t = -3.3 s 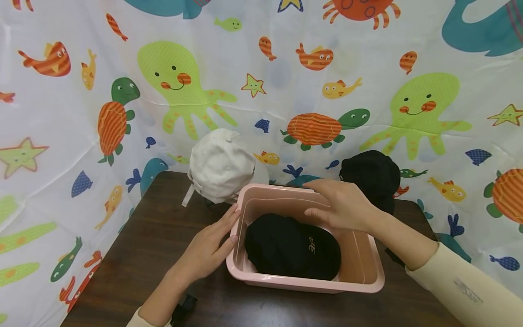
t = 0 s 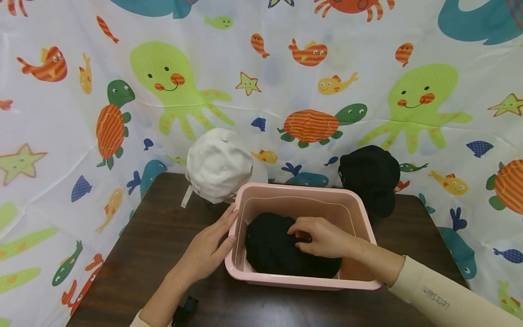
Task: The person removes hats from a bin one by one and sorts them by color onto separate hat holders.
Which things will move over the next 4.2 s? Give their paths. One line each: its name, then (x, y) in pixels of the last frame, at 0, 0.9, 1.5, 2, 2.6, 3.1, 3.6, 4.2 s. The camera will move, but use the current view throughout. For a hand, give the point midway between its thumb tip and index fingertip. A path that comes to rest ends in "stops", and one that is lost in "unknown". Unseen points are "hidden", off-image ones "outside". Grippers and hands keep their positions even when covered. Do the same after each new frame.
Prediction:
black cap with gold emblem: (291, 246) (291, 247) (293, 243) (296, 240) (299, 234) (303, 227) (309, 219) (319, 209)
right hand: (288, 241) (292, 238) (298, 231) (304, 225) (310, 219) (316, 208) (323, 202) (334, 192)

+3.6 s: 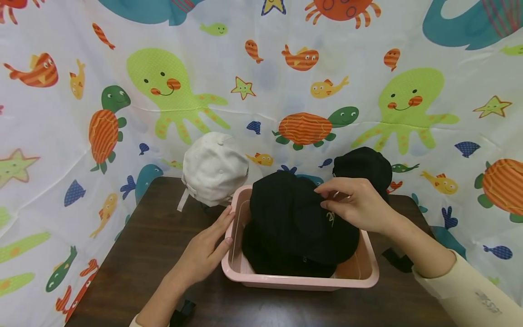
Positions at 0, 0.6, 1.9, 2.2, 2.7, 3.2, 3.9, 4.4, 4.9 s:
black cap with gold emblem: (303, 218) (312, 208) (348, 185) (358, 177) (374, 176) (382, 172) (381, 168) (375, 171) (373, 174)
right hand: (317, 201) (327, 192) (373, 170) (385, 162) (405, 159) (409, 152) (406, 148) (399, 152) (396, 154)

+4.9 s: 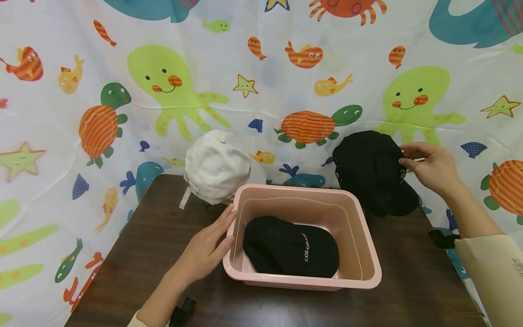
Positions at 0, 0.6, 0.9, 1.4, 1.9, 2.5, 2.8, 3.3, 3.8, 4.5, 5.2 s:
right hand: (398, 153) (396, 160) (398, 163) stops

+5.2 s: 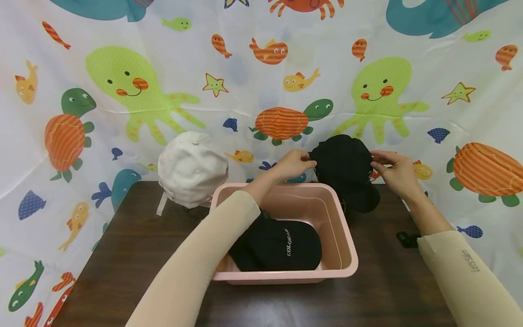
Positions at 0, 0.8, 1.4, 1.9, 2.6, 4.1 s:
left hand: (310, 164) (313, 165) (307, 169) (303, 181) (296, 169) (233, 200)
right hand: (369, 157) (369, 158) (368, 159) (366, 161) (368, 159) (320, 191)

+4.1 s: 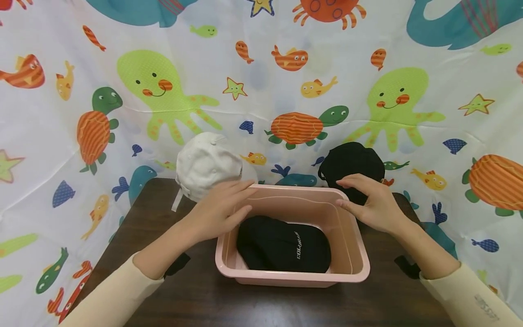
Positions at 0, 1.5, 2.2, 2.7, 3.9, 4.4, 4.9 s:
left hand: (250, 200) (227, 226) stops
right hand: (335, 195) (286, 233) (280, 240) (280, 241) (282, 239) (283, 234) (288, 231)

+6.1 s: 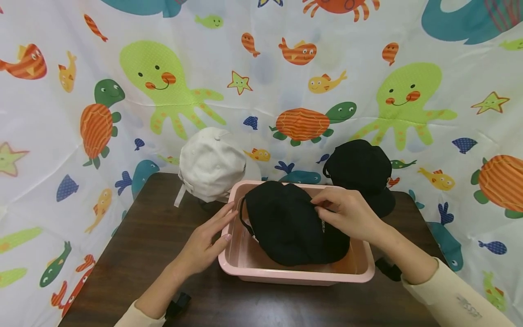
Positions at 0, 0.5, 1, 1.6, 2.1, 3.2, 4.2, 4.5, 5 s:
black cap with white lettering: (296, 224) (298, 218) (304, 210) (328, 191) (348, 178) (375, 163) (374, 166) (371, 168) (367, 170)
right hand: (312, 209) (318, 201) (325, 194) (351, 175) (379, 158) (406, 138) (401, 145) (397, 149) (396, 154)

